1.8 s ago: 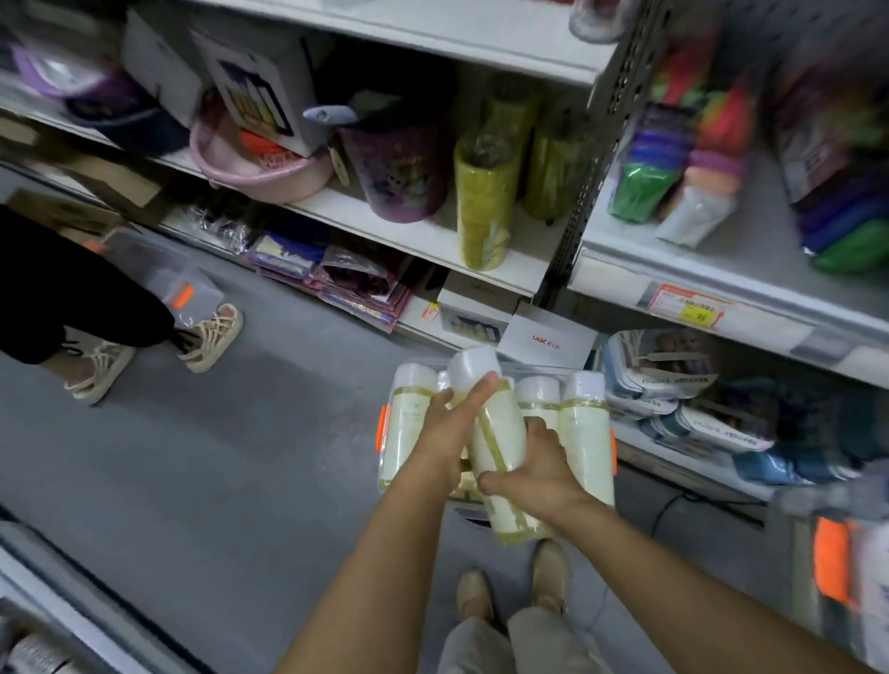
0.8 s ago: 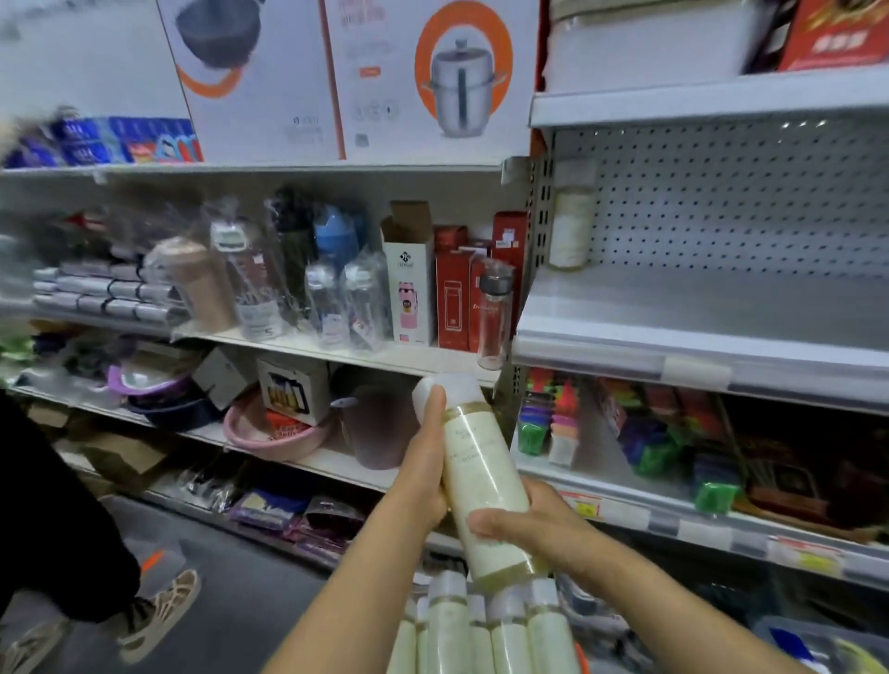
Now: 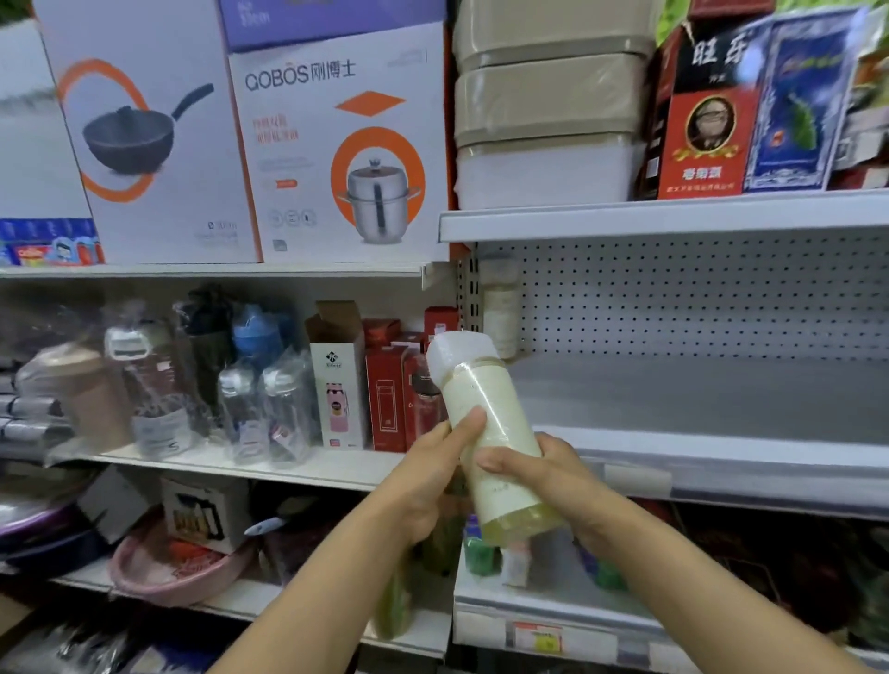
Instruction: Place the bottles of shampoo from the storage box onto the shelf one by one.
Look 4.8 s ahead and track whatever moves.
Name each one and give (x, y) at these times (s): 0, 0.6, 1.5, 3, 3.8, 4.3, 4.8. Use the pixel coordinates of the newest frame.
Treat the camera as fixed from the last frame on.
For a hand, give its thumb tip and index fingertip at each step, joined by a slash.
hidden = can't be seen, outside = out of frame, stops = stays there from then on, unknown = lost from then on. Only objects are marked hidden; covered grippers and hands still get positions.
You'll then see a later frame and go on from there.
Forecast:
pale yellow shampoo bottle with white cap: (492, 436) (543, 345) (550, 317) (541, 312) stops
left hand: (485, 410)/(493, 420) (540, 357)/(532, 344) (552, 350)/(534, 335) (481, 345)/(487, 352) (363, 590)/(376, 591) outside outside
right hand: (474, 460)/(493, 440) (527, 381)/(542, 361) (534, 354)/(561, 335) (512, 346)/(525, 342) (443, 591)/(432, 583) outside outside

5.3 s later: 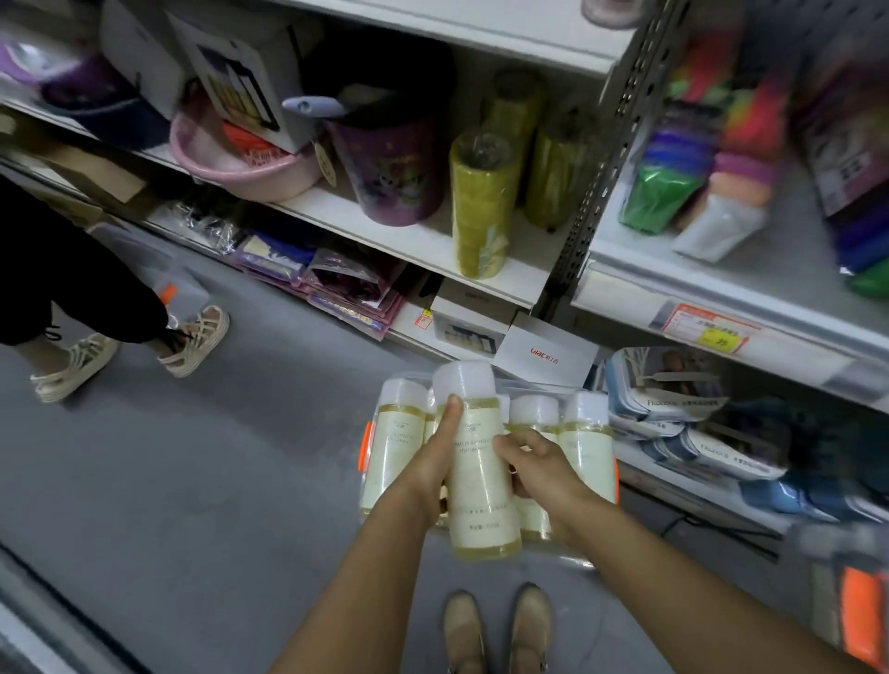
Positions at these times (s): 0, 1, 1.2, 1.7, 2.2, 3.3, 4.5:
pale yellow shampoo bottle with white cap: (478, 459) (581, 352) (641, 249) outside hidden outside outside
left hand: (462, 401)/(486, 437) (562, 51)/(656, 274) unknown
right hand: (494, 437)/(493, 448) (605, 644)/(657, 283) unknown

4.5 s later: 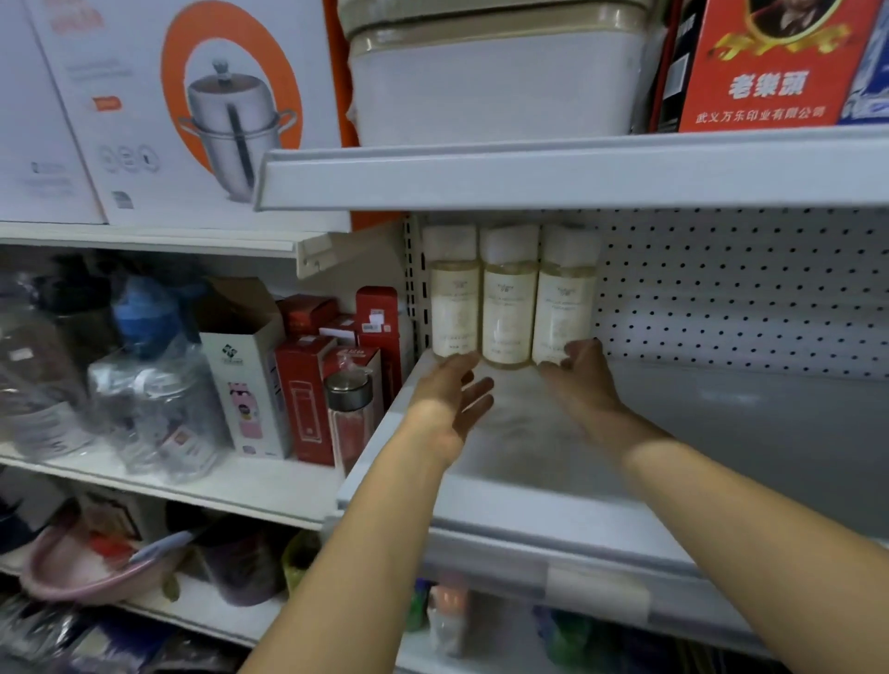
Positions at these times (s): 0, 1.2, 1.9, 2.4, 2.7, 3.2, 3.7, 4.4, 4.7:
pale yellow shampoo bottle with white cap: outside outside outside outside outside outside outside (498, 592) (631, 413)
left hand: (478, 358)/(475, 354) outside outside outside outside outside outside (528, 548)/(486, 516) (640, 443)/(595, 407)
right hand: (542, 364)/(565, 351) outside outside outside outside outside outside (502, 502)/(502, 527) (620, 403)/(615, 401)

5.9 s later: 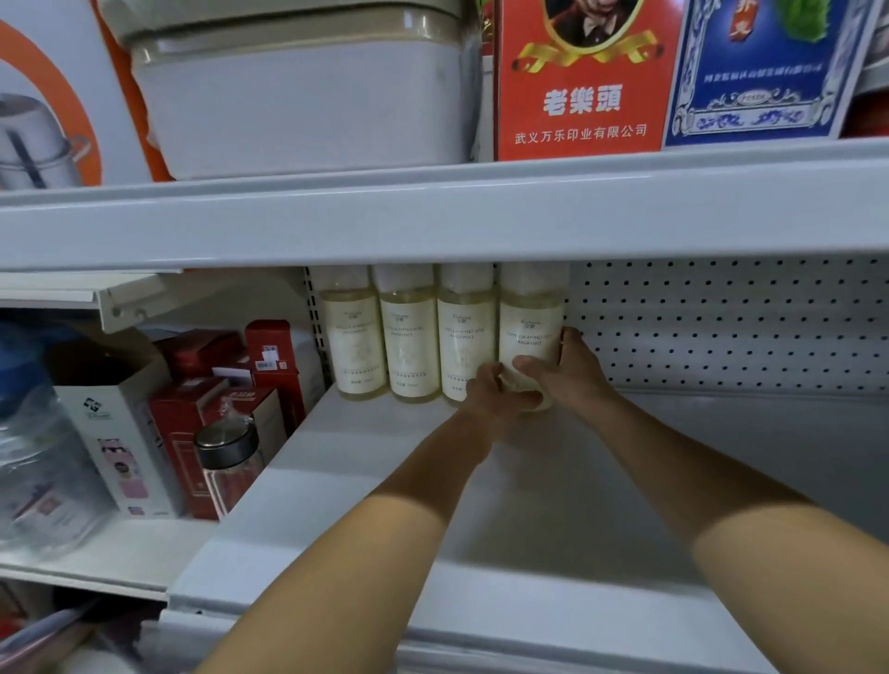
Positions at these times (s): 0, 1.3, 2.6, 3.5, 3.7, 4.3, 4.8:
left hand: (548, 399)/(506, 371) (208, 564)/(225, 538) outside outside outside outside outside
right hand: (516, 360)/(549, 337) (331, 529)/(329, 480) outside outside outside outside outside

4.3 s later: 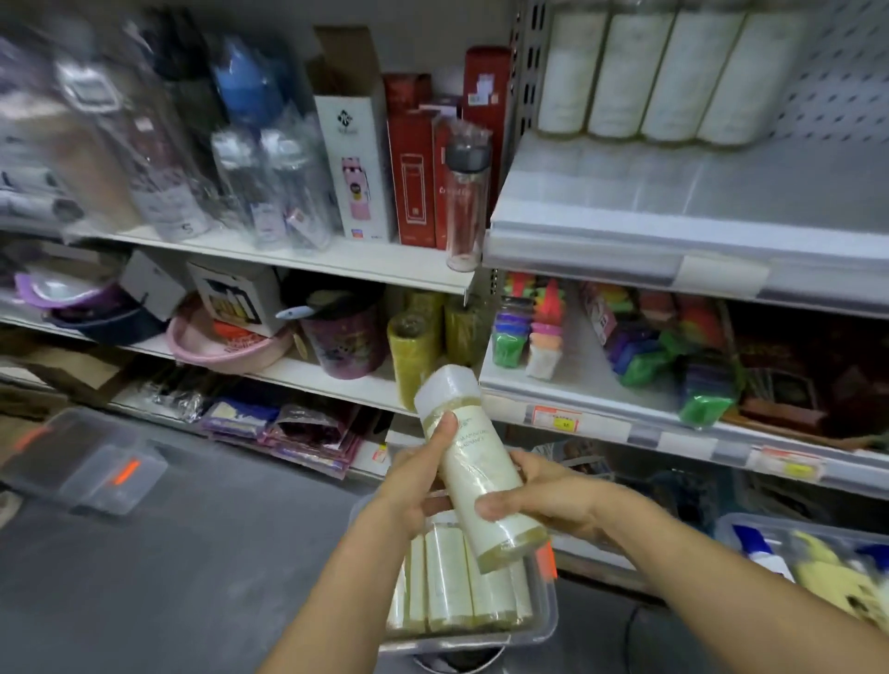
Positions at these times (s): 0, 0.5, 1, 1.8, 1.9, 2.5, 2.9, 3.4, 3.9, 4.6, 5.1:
pale yellow shampoo bottle with white cap: (478, 468) (503, 352) (755, 155) outside outside (850, 60) (841, 56) (844, 50) (828, 78) stops
left hand: (459, 415)/(468, 447) (476, 284)/(481, 330) (736, 63)/(685, 129) outside/(884, 45) outside/(869, 53) (834, 108)/(789, 122) (818, 101)/(777, 114) (805, 102)/(804, 105) (757, 129)/(751, 138) (478, 418)/(487, 419) (449, 516)/(454, 517)
right hand: (479, 522)/(475, 472) (479, 411)/(476, 358) (691, 195)/(680, 190) (842, 141)/(856, 98) (834, 137)/(840, 105) (799, 119)/(847, 88) (790, 112)/(836, 84) (800, 138)/(834, 108) (833, 139)/(843, 116) (598, 407)/(587, 391) (518, 508)/(510, 500)

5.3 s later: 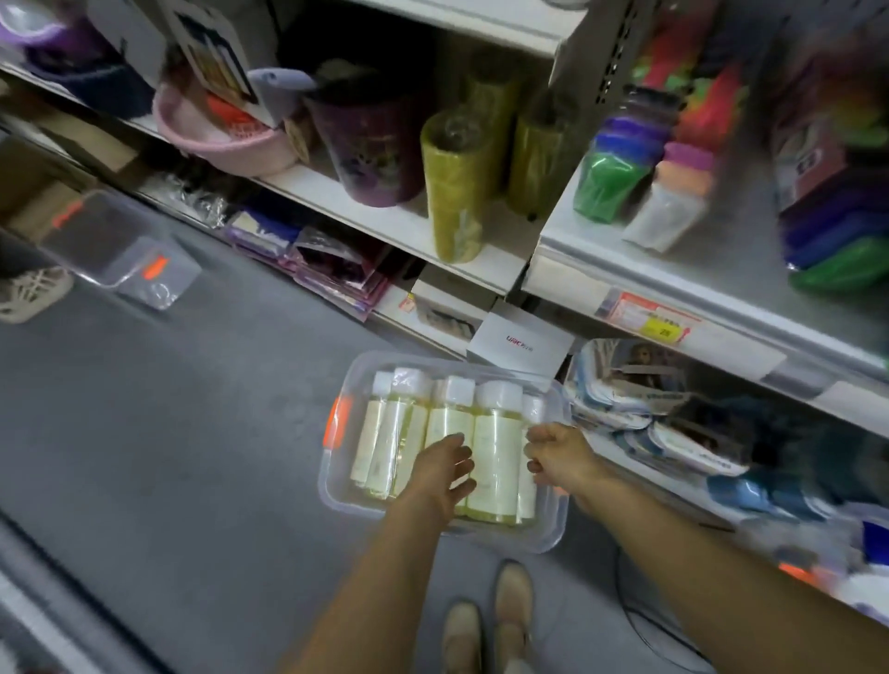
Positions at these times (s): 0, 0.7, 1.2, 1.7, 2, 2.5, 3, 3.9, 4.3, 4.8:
pale yellow shampoo bottle with white cap: (496, 452) (498, 450) (501, 451) (508, 457) (513, 465) (507, 417) (488, 239) hidden hidden outside
left hand: (463, 440)/(469, 441) (480, 451)/(488, 463) (476, 452)/(496, 460) (485, 438)/(502, 454) (498, 436)/(508, 456) (486, 377)/(507, 406) (436, 97)/(476, 202) unknown
right hand: (526, 452)/(525, 442) (506, 456)/(526, 452) (478, 473)/(505, 456) (498, 478)/(510, 461) (506, 496)/(509, 467) (518, 482)/(508, 416) (458, 339)/(472, 243) unknown

